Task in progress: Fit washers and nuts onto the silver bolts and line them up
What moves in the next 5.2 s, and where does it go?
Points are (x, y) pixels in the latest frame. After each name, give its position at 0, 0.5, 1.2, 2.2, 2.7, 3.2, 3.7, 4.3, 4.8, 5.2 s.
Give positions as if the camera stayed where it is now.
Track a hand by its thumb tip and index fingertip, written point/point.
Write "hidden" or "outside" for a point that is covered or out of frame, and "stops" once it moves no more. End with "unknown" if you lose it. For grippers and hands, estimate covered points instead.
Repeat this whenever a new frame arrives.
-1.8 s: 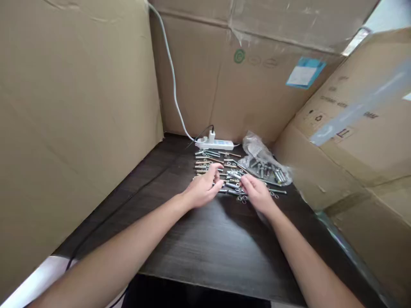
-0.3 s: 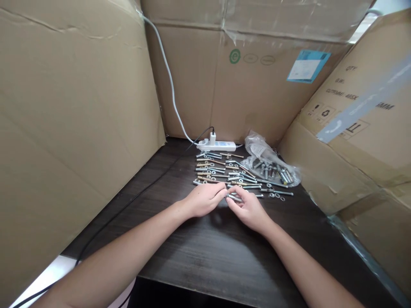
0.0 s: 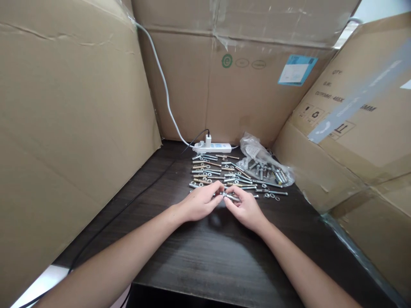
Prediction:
silver bolt: (231, 197) (231, 197) (232, 197) (233, 196) (233, 198) (232, 197) (233, 198) (230, 200) (221, 193) (220, 187)
left hand: (223, 197)/(224, 196) (223, 200)/(225, 196) (223, 199)/(226, 197) (222, 198)/(225, 194) (225, 197)/(225, 196) (221, 194)/(223, 192) (223, 198)/(223, 198) (223, 200)/(222, 200) (221, 184)/(215, 189) (225, 190)/(225, 192)
right hand: (225, 200)/(225, 199) (226, 200)/(225, 199) (227, 200)/(227, 198) (228, 200)/(228, 198) (226, 201)/(227, 198) (226, 201)/(227, 199) (226, 201)/(228, 200) (225, 200)/(224, 201) (222, 202)/(223, 208) (222, 200)/(223, 211)

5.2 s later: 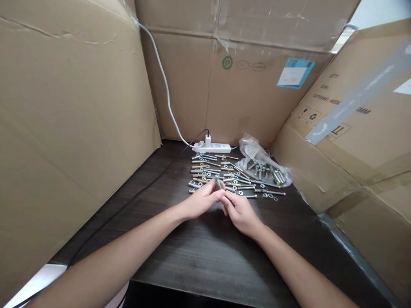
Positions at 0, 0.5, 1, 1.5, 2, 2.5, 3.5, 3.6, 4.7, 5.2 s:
left hand: (224, 189)/(224, 191) (225, 191)/(224, 198) (223, 192)/(222, 200) (226, 193)/(215, 203) stops
right hand: (221, 199)/(222, 210) (225, 199)/(230, 208) (234, 192)/(231, 186) (231, 195)/(230, 190) (231, 191)/(232, 201) (232, 196)/(227, 190) (229, 194)/(229, 194) (229, 195)/(229, 193) (230, 193)/(230, 197) (231, 191)/(230, 200)

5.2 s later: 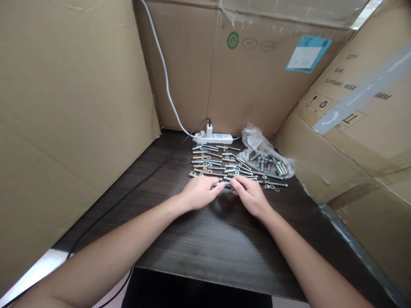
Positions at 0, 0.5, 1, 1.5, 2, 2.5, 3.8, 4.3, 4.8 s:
silver bolt: (222, 182) (222, 183) (221, 181) (212, 174) (214, 177) (220, 184) (215, 180) (221, 186) (222, 186)
silver hex nut: (229, 184) (230, 184) (234, 182) (222, 204) stops
left hand: (225, 184)/(215, 194) (225, 185)/(213, 194) (224, 182)/(212, 192) (219, 173)/(208, 184) (220, 176)/(209, 188) (225, 185)/(214, 194) (222, 179)/(210, 190) (226, 188)/(215, 196) (225, 187)/(217, 195)
right hand: (232, 181)/(232, 190) (233, 183)/(231, 188) (234, 183)/(234, 185) (225, 208)/(224, 207) (222, 202)/(223, 201) (230, 187)/(227, 186) (230, 206)/(228, 208) (233, 191)/(229, 186) (229, 191)/(225, 184)

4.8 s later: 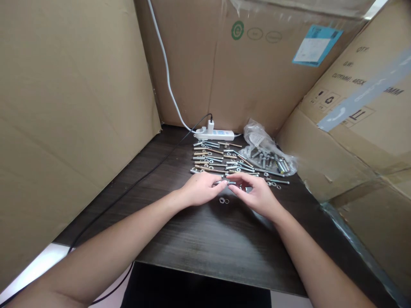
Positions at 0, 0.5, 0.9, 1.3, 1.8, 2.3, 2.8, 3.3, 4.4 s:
silver bolt: (223, 182) (221, 179) (217, 176) (217, 178) (223, 185) (223, 180) hidden hidden (206, 189)
flat silver washer: (228, 182) (232, 180) (232, 202) stops
silver bolt sleeve: hidden hidden hidden hidden (227, 186) (231, 180) (254, 187) (193, 243) (225, 190)
left hand: (226, 184)/(218, 191) (226, 180)/(216, 189) (224, 176)/(213, 187) (224, 177)/(212, 188) (227, 187)/(219, 194) (225, 184)/(216, 190) (216, 169)/(210, 178) (214, 165)/(209, 175) (202, 182)/(198, 190)
right hand: (231, 188)/(227, 180) (234, 182)/(232, 177) (233, 205)/(233, 204) (234, 202)/(232, 201) (232, 190)/(228, 187) (237, 184)/(237, 181) (248, 171)/(250, 171) (195, 261)/(185, 251) (229, 191)/(226, 191)

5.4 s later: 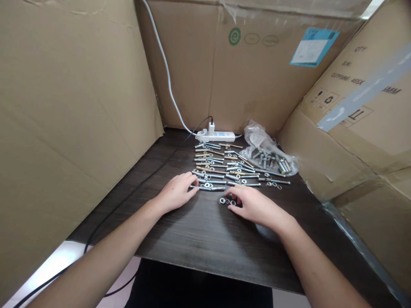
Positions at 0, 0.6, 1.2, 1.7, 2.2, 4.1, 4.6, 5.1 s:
silver hex nut: (222, 201) (220, 201) (205, 192) (207, 193) hidden hidden hidden hidden
flat silver washer: (233, 203) hidden hidden (217, 193) stops
silver bolt with sleeve and nut: hidden hidden hidden hidden hidden (219, 173) (224, 178) (222, 184)
left hand: (198, 188)/(197, 189) (198, 188)/(197, 187) (194, 187)/(196, 187) (208, 190)/(218, 199) (223, 236)/(242, 252) (221, 179)/(212, 185) (221, 181)/(220, 186) (223, 186)/(218, 191)
right hand: (231, 206)/(225, 199) (227, 208)/(220, 204) (210, 206)/(206, 195) (249, 172)/(246, 170) (263, 165)/(267, 170) unknown

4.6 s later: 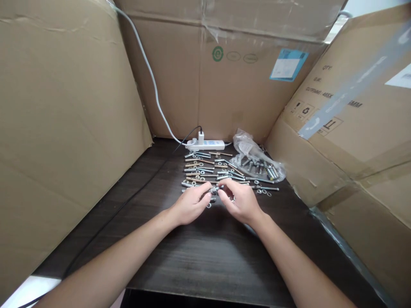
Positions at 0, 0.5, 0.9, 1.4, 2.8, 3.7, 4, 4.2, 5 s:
silver bolt with sleeve and nut: (214, 190) (213, 196) (213, 195) (214, 193) (197, 224) (216, 193) (214, 193) stops
left hand: (211, 194)/(210, 199) (213, 199)/(208, 204) (213, 197)/(207, 203) (211, 194)/(209, 203) (224, 209)/(213, 207) (215, 196)/(214, 203) (211, 195)/(207, 201) (211, 194)/(206, 200) (208, 193)/(205, 200)
right hand: (221, 192)/(218, 190) (214, 198)/(218, 201) (216, 196)/(217, 200) (215, 198)/(212, 195) (204, 219)/(206, 221) (222, 192)/(225, 201) (220, 193)/(219, 197) (219, 196)/(216, 193) (218, 198)/(216, 192)

